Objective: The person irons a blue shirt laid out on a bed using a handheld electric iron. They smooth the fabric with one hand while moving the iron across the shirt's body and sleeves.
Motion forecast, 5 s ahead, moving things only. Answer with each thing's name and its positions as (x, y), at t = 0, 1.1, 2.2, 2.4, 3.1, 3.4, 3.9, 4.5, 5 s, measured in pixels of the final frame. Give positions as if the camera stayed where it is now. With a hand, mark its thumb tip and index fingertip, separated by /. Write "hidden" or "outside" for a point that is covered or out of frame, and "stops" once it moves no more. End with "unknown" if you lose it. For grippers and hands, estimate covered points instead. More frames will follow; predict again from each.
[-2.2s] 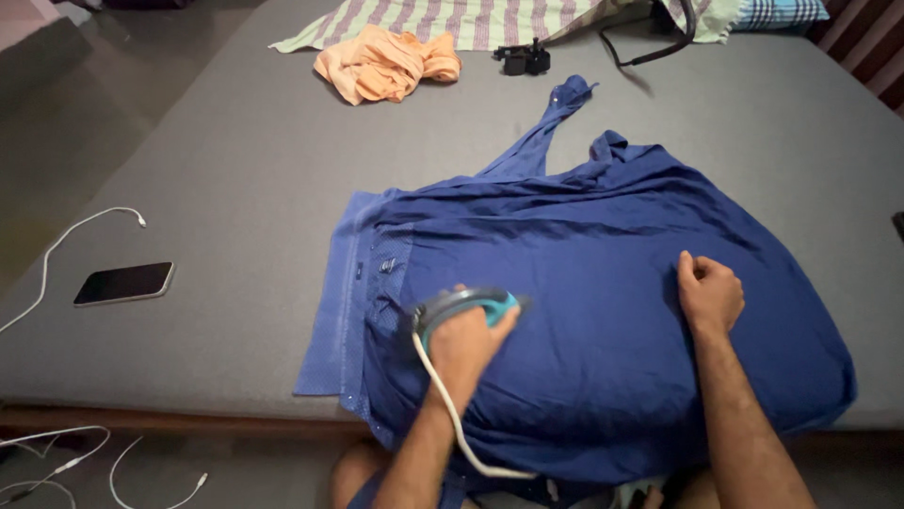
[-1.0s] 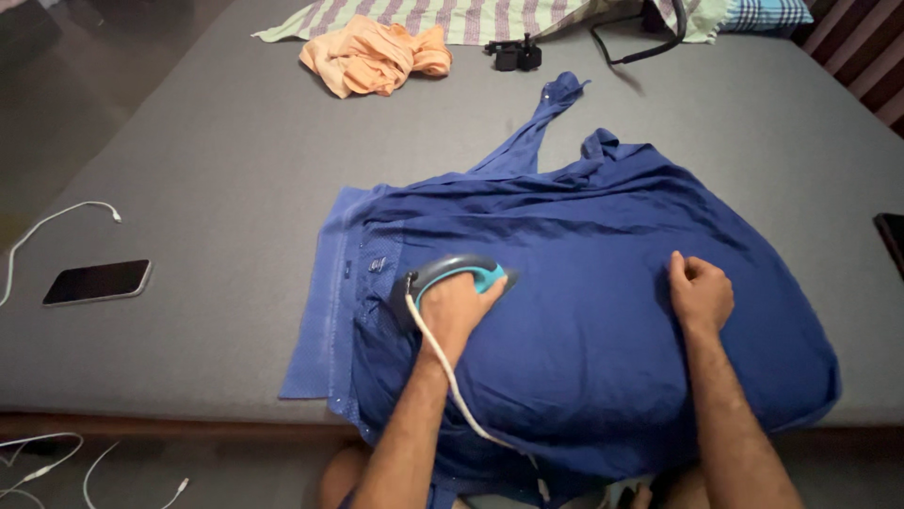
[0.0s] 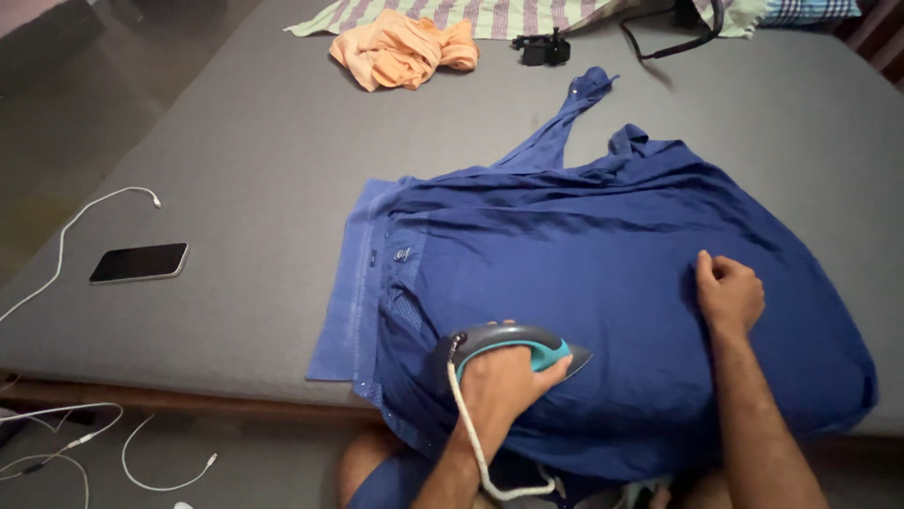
teal and grey electric iron: (511, 356) (480, 268) (497, 328) (502, 332) (538, 319) (578, 305) (670, 311) (689, 319) (628, 303)
left hand: (567, 360)/(539, 344) (536, 260)/(511, 249) (437, 394)/(460, 380) (389, 386)/(405, 373) outside outside (377, 263)/(369, 261) (381, 276)/(368, 272) (380, 273)/(368, 270)
right hand: (704, 253)/(708, 268) (699, 253)/(704, 267) (591, 376)/(600, 355) (496, 389)/(498, 356) (495, 315)/(509, 310) (553, 292)/(565, 297) (719, 295)/(679, 304) (728, 277)/(733, 301) (626, 285)/(637, 275)

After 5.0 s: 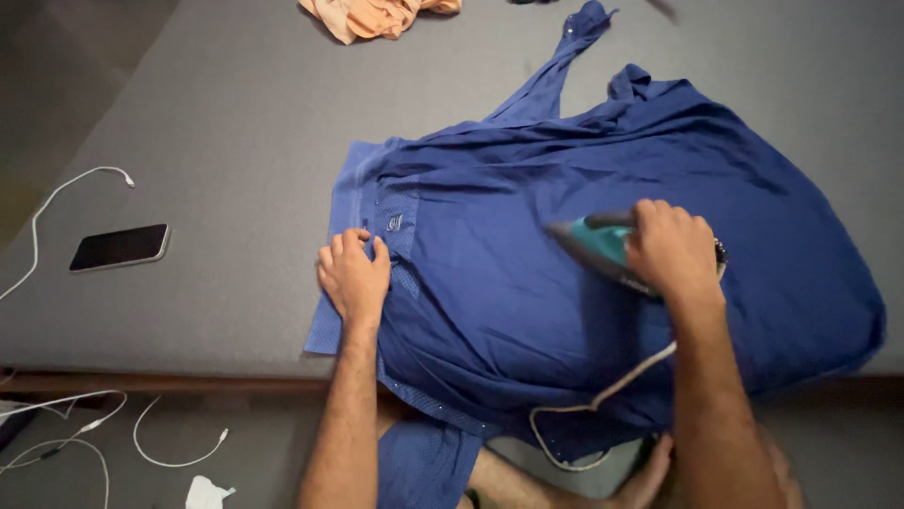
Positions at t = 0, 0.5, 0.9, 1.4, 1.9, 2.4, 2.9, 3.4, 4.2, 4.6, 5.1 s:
teal and grey electric iron: (633, 253) (610, 305) (567, 278) (544, 249) (537, 271) (749, 243) (749, 247) (700, 253) (521, 275) (443, 274) (503, 260)
left hand: (377, 240)/(364, 237) (378, 240)/(365, 237) (379, 240)/(366, 236) (376, 241)/(363, 237) (361, 222)/(355, 237) (360, 224)/(353, 240) (358, 224)/(351, 238) stops
right hand: (630, 235)/(642, 223) (623, 321)/(605, 288) (577, 259)/(576, 242) (526, 242)/(544, 226) (521, 238)/(522, 221) (750, 206)/(756, 190) (739, 203)/(761, 194) (685, 214)/(703, 199) (494, 242)/(507, 231) (416, 244)/(425, 237) (484, 226)/(493, 217)

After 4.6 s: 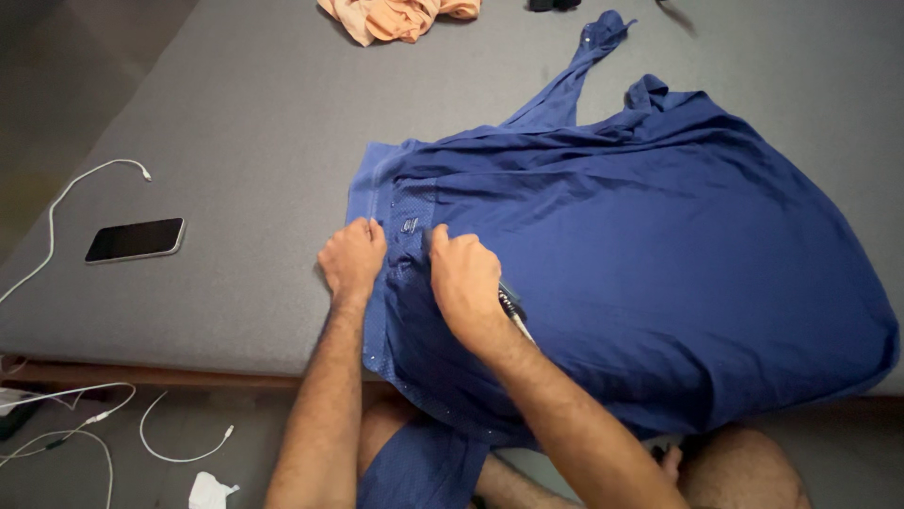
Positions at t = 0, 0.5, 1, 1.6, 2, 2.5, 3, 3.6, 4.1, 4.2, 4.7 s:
teal and grey electric iron: (463, 277) (523, 265) (651, 255) (658, 286) (557, 308) (543, 256) (745, 249) (787, 257) (731, 267) (720, 266) (646, 264)
left hand: (372, 223)/(365, 235) (371, 221)/(363, 233) (358, 214)/(345, 220) (365, 214)/(349, 228) (359, 221)/(348, 224) (357, 222)/(345, 225) (357, 223)/(343, 226) (356, 223)/(342, 223) stops
right hand: (437, 246)/(447, 239) (507, 230)/(515, 222) (640, 221)/(645, 205) (636, 280)/(629, 249) (540, 316)/(527, 286) (516, 222)/(529, 209) (732, 220)/(753, 204) (762, 231)/(783, 215) (700, 240)/(711, 220) (688, 240)/(699, 218) (620, 238)/(632, 208)

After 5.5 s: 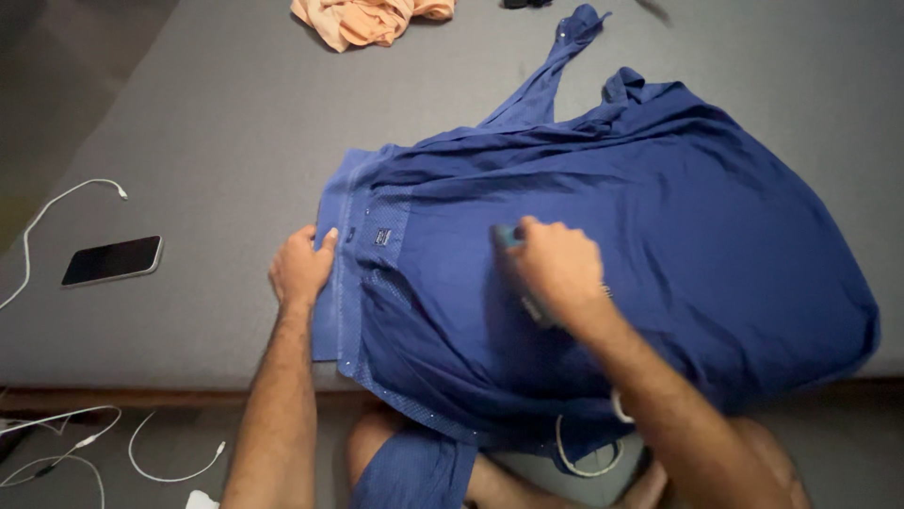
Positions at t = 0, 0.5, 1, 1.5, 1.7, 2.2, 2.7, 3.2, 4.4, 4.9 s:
teal and grey electric iron: (541, 276) (722, 253) (737, 261) (614, 278) (545, 293) (459, 288) (559, 237) (715, 235) (647, 257) (624, 244)
right hand: (515, 247)/(527, 235) (703, 225)/(721, 208) (708, 233)/(727, 208) (583, 253)/(591, 226) (515, 272)/(521, 246) (431, 265)/(446, 250) (538, 212)/(548, 191) (693, 208)/(710, 189) (637, 193)/(661, 212) (605, 193)/(629, 202)

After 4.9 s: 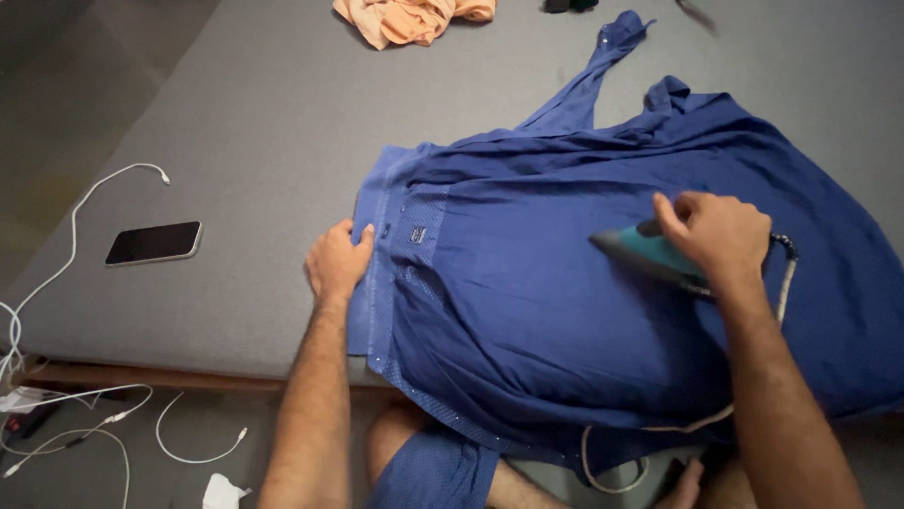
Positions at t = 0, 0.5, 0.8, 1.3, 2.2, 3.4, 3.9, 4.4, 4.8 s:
teal and grey electric iron: (671, 256) (653, 283) (635, 254) (636, 241) (637, 221) (629, 265) (631, 304) (709, 247) (736, 253)
left hand: (370, 229)/(353, 232) (369, 227)/(353, 231) (366, 228)/(348, 226) (368, 224)/(340, 213) (362, 295)/(351, 283) (523, 278)/(506, 252) (526, 284)/(509, 256) stops
right hand: (654, 203)/(677, 213) (638, 227)/(652, 242) (626, 187)/(637, 205) (628, 174)/(641, 187) (620, 195)/(644, 183) (610, 286)/(627, 244) (602, 338)/(600, 288) (653, 254)/(697, 237) (680, 251)/(720, 239)

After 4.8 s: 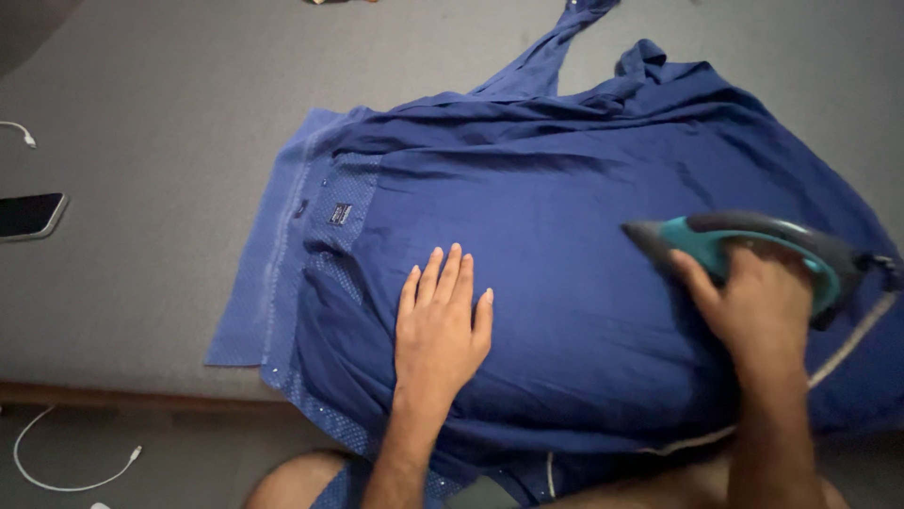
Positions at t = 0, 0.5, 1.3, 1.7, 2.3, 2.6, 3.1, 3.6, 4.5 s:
teal and grey electric iron: (744, 260) (570, 356) (778, 266) (683, 268) (519, 325) (481, 239) (466, 205) (483, 282) (838, 225)
left hand: (486, 294)/(464, 256) (428, 287)/(425, 261) (444, 293)/(429, 267) (445, 291)/(428, 267) (346, 282)/(328, 256) (350, 280)/(325, 252) (365, 274)/(330, 254) (367, 276)/(341, 261) (368, 275)/(343, 259)
right hand: (675, 257)/(724, 242) (537, 415)/(521, 350) (730, 258)/(777, 261) (643, 277)/(663, 256) (469, 362)/(487, 296) (430, 262)/(449, 222) (416, 216)/(438, 184) (420, 284)/(457, 256) (764, 195)/(820, 210)

